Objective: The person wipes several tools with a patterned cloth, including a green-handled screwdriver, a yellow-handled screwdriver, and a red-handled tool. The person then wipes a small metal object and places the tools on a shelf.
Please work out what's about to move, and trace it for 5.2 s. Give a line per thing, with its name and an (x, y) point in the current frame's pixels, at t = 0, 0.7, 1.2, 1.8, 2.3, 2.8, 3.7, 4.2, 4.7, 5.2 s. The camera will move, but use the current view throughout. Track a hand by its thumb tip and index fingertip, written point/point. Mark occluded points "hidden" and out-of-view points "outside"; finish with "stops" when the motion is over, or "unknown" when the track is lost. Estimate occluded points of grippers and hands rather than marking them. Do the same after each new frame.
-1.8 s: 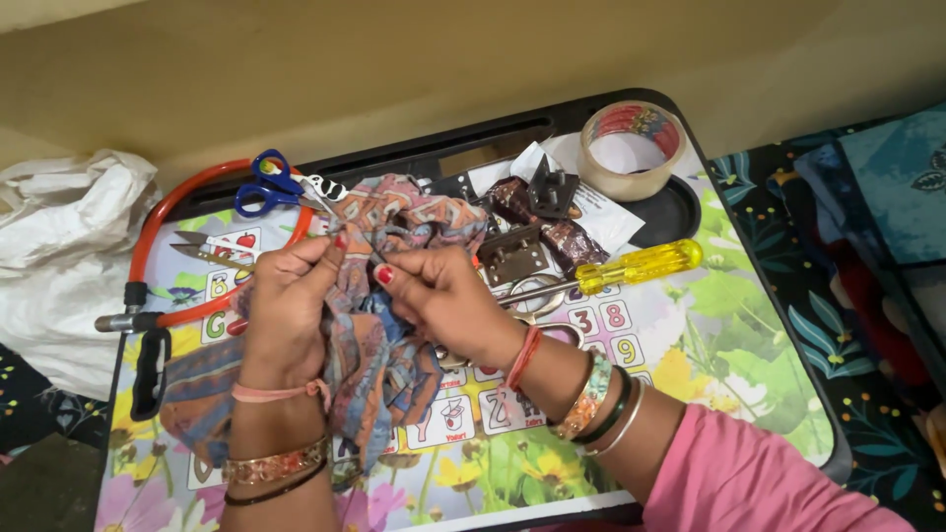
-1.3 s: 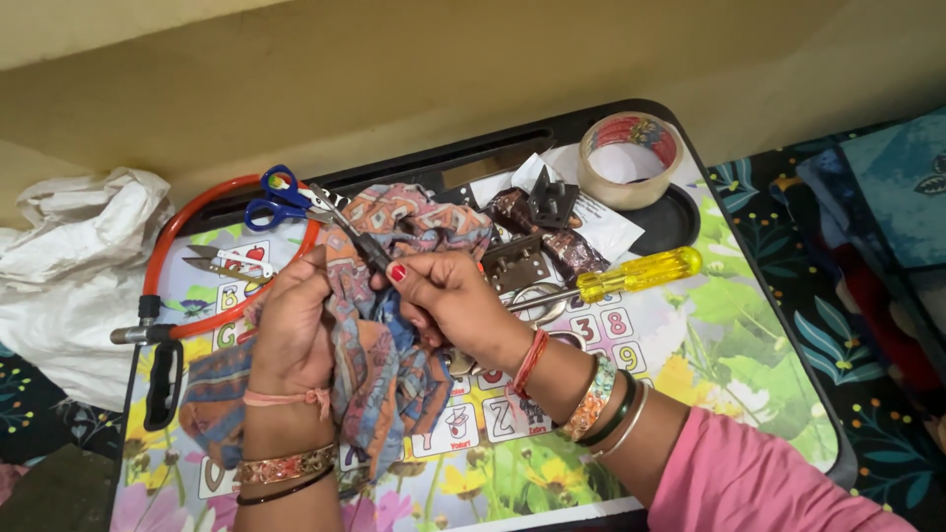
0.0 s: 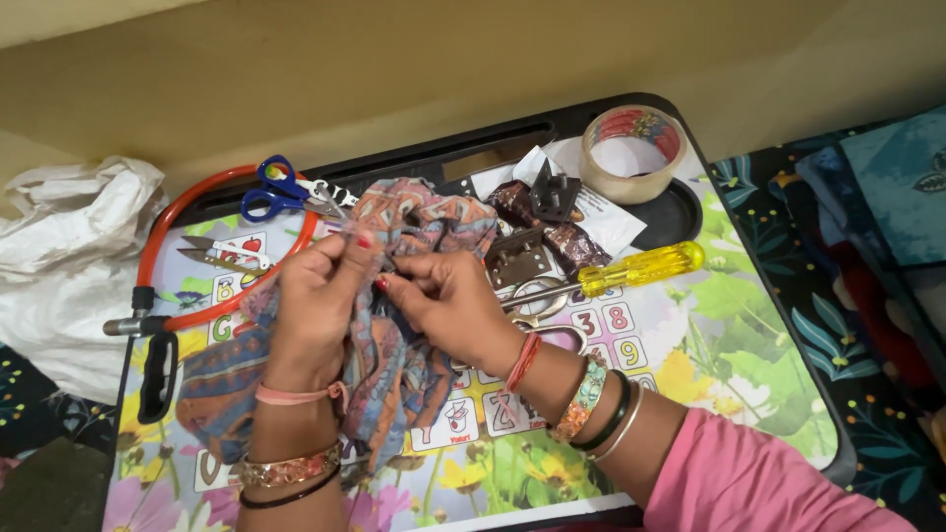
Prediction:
striped patterned cloth: (375, 318) (373, 318) (371, 323) (349, 326) (371, 332) (360, 323) (352, 317) (352, 323) (355, 321) (358, 318)
thin metal screwdriver shaft with black middle grip: (387, 270) (375, 260) (377, 267) (377, 248) (384, 273) (362, 275) (373, 272) (383, 274) (376, 265) (381, 275)
left hand: (365, 237)/(374, 262) (338, 221)/(353, 256) (357, 226)/(356, 269) (314, 254)/(342, 245) (364, 250)/(376, 255) (304, 237)/(328, 238) (329, 250)/(341, 250) (342, 252)/(352, 244) (345, 257)/(347, 250) (340, 257)/(343, 248)
right hand: (388, 285)/(378, 283) (385, 276)/(376, 285) (385, 280)/(377, 285) (391, 268)/(384, 258) (382, 287)/(386, 272) (378, 292)/(371, 292) (395, 279)/(389, 313) (387, 283)/(381, 282) (377, 280)/(375, 300) (377, 288)/(388, 268)

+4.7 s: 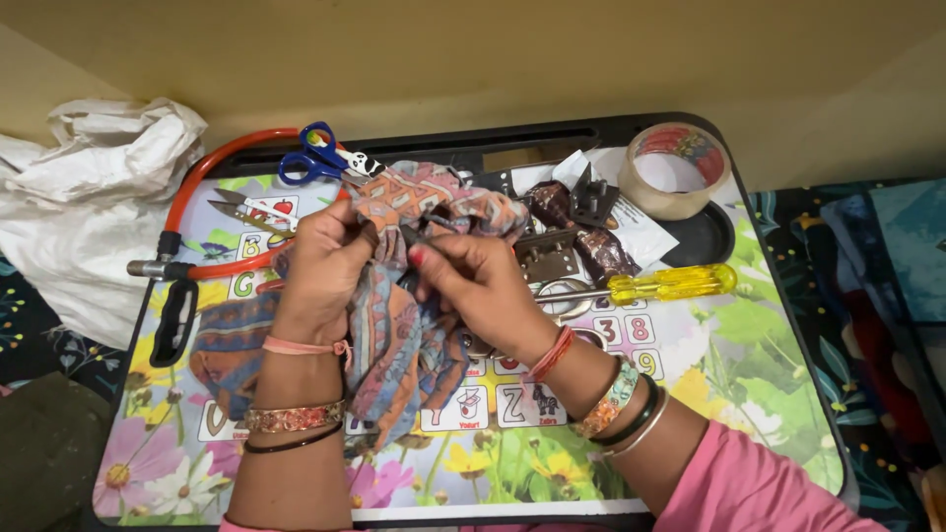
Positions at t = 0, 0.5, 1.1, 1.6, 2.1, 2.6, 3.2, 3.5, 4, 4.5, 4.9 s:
thin metal screwdriver shaft with black middle grip: (415, 239) (420, 249) (413, 248) (431, 249) stops
left hand: (382, 228)/(386, 221) (376, 228)/(382, 219) (349, 215)/(364, 197) (366, 222)/(375, 221) (334, 211)/(350, 192) (357, 218)/(370, 198) (350, 209)/(362, 190) (354, 217)/(373, 198) stops
right hand: (416, 254)/(409, 274) (416, 262)/(427, 244) (414, 269)/(424, 254) (424, 256)/(419, 241) (434, 249)/(417, 240) (433, 246)/(415, 242) (432, 250)/(418, 236) (429, 254)/(424, 233) stops

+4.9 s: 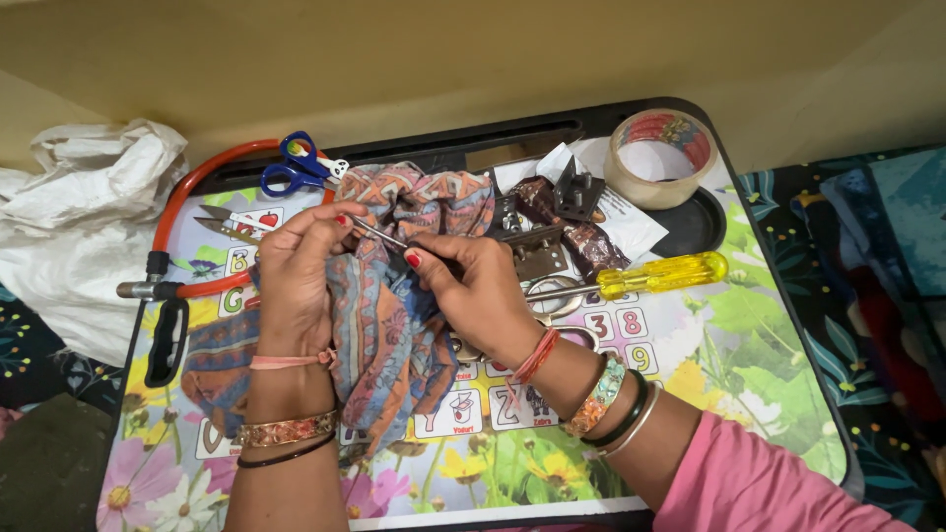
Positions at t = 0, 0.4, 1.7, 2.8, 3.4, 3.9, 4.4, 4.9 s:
striped patterned cloth: (370, 293) (370, 293) (372, 291) (389, 292) (370, 293) (379, 293) stops
left hand: (342, 223)/(357, 210) (341, 225)/(358, 210) (349, 218)/(343, 186) (384, 255)/(368, 175) (340, 218)/(318, 177) (382, 243)/(355, 169) (350, 216)/(322, 172) (372, 237)/(347, 164)
right hand: (415, 257)/(412, 241) (417, 257)/(410, 240) (407, 255)/(407, 246) (423, 235)/(436, 283) (391, 260)/(407, 251) (418, 239)/(427, 276) (400, 264)/(414, 265) (408, 254)/(412, 272)

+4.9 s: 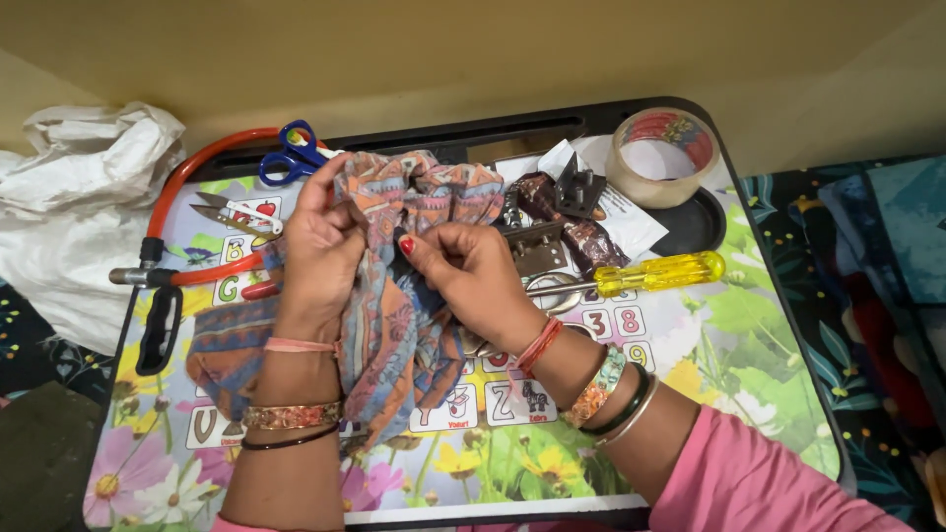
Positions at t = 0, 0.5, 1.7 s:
thin metal screwdriver shaft with black middle grip: (404, 241) (402, 242) (443, 211)
left hand: (371, 231)/(348, 156) (375, 227)/(355, 166) (333, 198)/(343, 181)
right hand: (407, 247)/(411, 265) (406, 248)/(411, 270) (436, 226)/(432, 206)

